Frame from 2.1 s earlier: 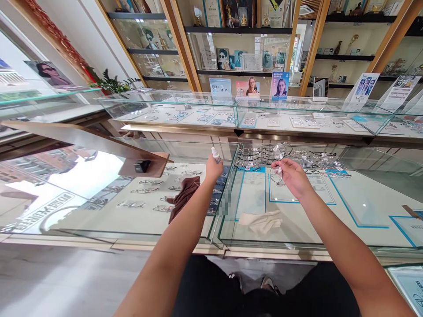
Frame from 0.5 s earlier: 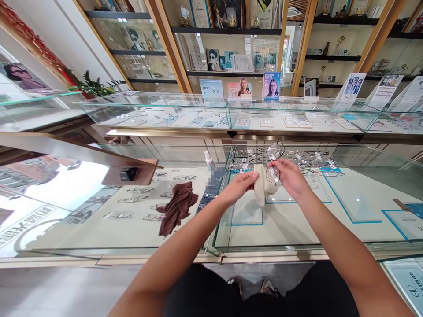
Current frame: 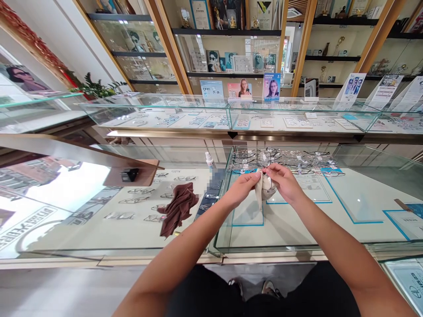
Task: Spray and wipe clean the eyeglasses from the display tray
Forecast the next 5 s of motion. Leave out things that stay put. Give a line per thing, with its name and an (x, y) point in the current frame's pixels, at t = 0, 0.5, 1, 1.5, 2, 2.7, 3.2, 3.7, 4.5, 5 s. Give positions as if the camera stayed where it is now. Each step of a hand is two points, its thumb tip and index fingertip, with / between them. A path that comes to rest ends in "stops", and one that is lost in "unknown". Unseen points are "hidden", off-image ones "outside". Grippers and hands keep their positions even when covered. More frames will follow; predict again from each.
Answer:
beige cleaning cloth: (262, 188) (265, 185) (263, 186) (258, 184) (261, 186) (254, 181) (250, 178) stops
left hand: (262, 172)/(263, 185) (271, 185)/(271, 180) (274, 186)/(271, 185) (272, 178)/(266, 181) (270, 184)/(269, 185) (254, 163)/(263, 173) (245, 158)/(259, 170) (256, 168)/(258, 174) (255, 166)/(259, 170) (264, 175)/(260, 169)
right hand: (266, 169)/(267, 171) (268, 168)/(270, 170) (269, 167)/(268, 171) (265, 171)/(267, 175) (268, 169)/(270, 172) (273, 167)/(273, 170) (261, 178)/(263, 182) (262, 178)/(264, 181) (259, 179)/(260, 182) (258, 181)/(258, 183)

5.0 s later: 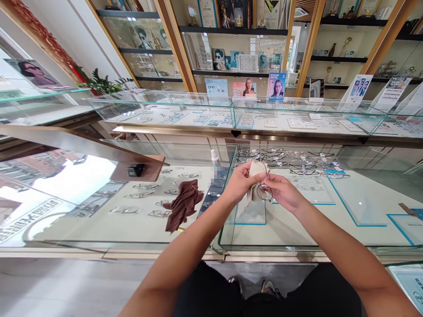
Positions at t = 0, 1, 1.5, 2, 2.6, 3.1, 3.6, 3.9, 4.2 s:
round thin-rimmed eyeglasses: (264, 180) (264, 181) (264, 179) (258, 179) (289, 168) (284, 180) (280, 188) (279, 188) (273, 179)
beige cleaning cloth: (256, 179) (254, 179) (255, 180) (253, 179) (240, 177) (244, 198) stops
left hand: (268, 174)/(264, 168) (268, 174)/(264, 162) (253, 156)/(261, 159) (246, 160)/(255, 152) (249, 167)/(246, 171) (256, 170)/(255, 173) (267, 194)/(259, 172) (266, 191)/(260, 172) (257, 175)/(243, 165)
right hand: (262, 180)/(262, 182) (262, 180)/(262, 182) (265, 177)/(266, 180) (259, 185)/(258, 190) (280, 168)/(281, 175) (279, 174)/(283, 179) (280, 190)/(285, 194) (279, 190)/(282, 195) (300, 162)/(291, 161)

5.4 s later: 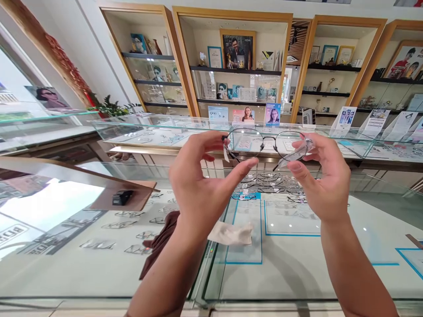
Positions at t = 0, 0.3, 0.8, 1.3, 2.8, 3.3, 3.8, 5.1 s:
left hand: (256, 161)/(231, 136) (253, 158)/(236, 136) (253, 152)/(237, 130) (254, 153)/(235, 130) (257, 155)/(233, 127) (255, 154)/(224, 132) (261, 157)/(234, 135) (262, 158)/(238, 136)
right hand: (286, 162)/(299, 135) (290, 158)/(303, 130) (290, 154)/(304, 129) (287, 152)/(294, 133) (273, 166)/(294, 136) (292, 153)/(293, 132) (304, 144)/(295, 137) (308, 139)/(295, 143)

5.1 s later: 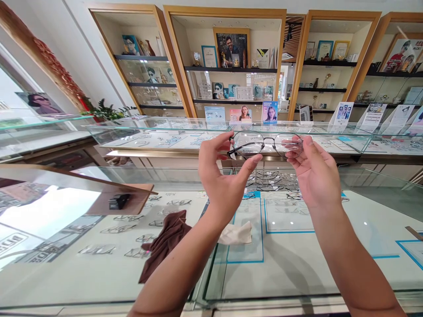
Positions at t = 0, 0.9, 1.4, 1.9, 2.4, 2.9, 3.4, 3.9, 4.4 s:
round thin-rimmed eyeglasses: (266, 144) (268, 145) (267, 145) (266, 146) (264, 144) (263, 145) (267, 154) (269, 172) (266, 172)
left hand: (259, 155)/(233, 134) (260, 156)/(233, 133) (261, 157)/(232, 133) (259, 160)/(231, 132) (258, 158)/(232, 131) (257, 156)/(230, 133) (251, 145)/(252, 144) (257, 155)/(258, 158) (270, 169)/(267, 167)
right hand: (304, 134)/(291, 139) (303, 137)/(297, 137) (300, 138)/(298, 135) (298, 139)/(293, 137) (305, 137)/(294, 137) (307, 137)/(291, 136) (274, 159)/(270, 139) (270, 165)/(258, 160) (276, 171)/(270, 174)

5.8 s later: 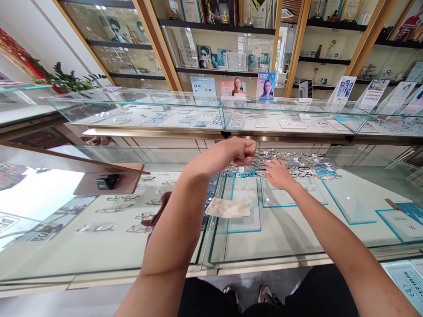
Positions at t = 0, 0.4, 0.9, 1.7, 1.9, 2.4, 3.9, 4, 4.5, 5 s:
dark-framed eyeglasses: hidden hidden hidden hidden (260, 178) (260, 201) (269, 198) (269, 197) (265, 199) (265, 200)
left hand: (247, 161)/(239, 153) (250, 161)/(241, 156) (262, 172)/(251, 168) (265, 163)/(256, 164) (259, 170)/(251, 171) (259, 194)/(250, 196) (261, 200)/(256, 201) (261, 199)/(257, 200) (261, 208)/(256, 210) (258, 208)/(256, 211)
right hand: (264, 171)/(264, 170) (263, 169)/(264, 167) (263, 167)/(263, 164) (260, 166)/(260, 162) (258, 178)/(261, 180) (262, 205)/(266, 208) (258, 197)/(259, 199) (259, 195)/(259, 198) (256, 208)/(262, 206) (262, 203)/(267, 201)

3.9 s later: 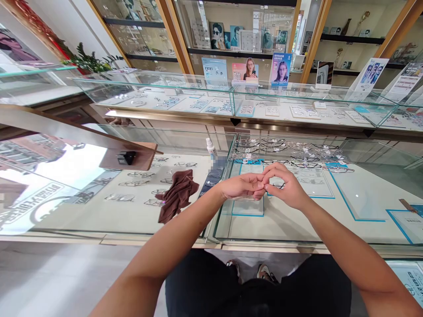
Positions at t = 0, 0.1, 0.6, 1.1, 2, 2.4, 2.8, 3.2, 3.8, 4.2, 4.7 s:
dark-framed eyeglasses: (274, 186) (274, 186) (271, 187) (270, 187) (271, 185) (271, 186) (274, 170) (271, 171) (265, 174) stops
left hand: (266, 187)/(262, 188) (266, 187)/(262, 187) (265, 195)/(261, 196) (262, 194)/(260, 197) (260, 190)/(254, 192) (260, 190)/(254, 193) (257, 185)/(250, 187) (249, 178)/(246, 178) (254, 178)/(258, 175) (265, 172)/(259, 174) (266, 172)/(259, 173)
right hand: (264, 184)/(265, 187) (265, 183)/(265, 185) (261, 194)/(267, 193) (267, 190)/(272, 189) (272, 185)/(268, 184) (273, 183)/(273, 189) (281, 169)/(278, 170) (280, 167)/(276, 167) (273, 174)/(265, 176) (271, 174)/(266, 175) (268, 173)/(269, 177)

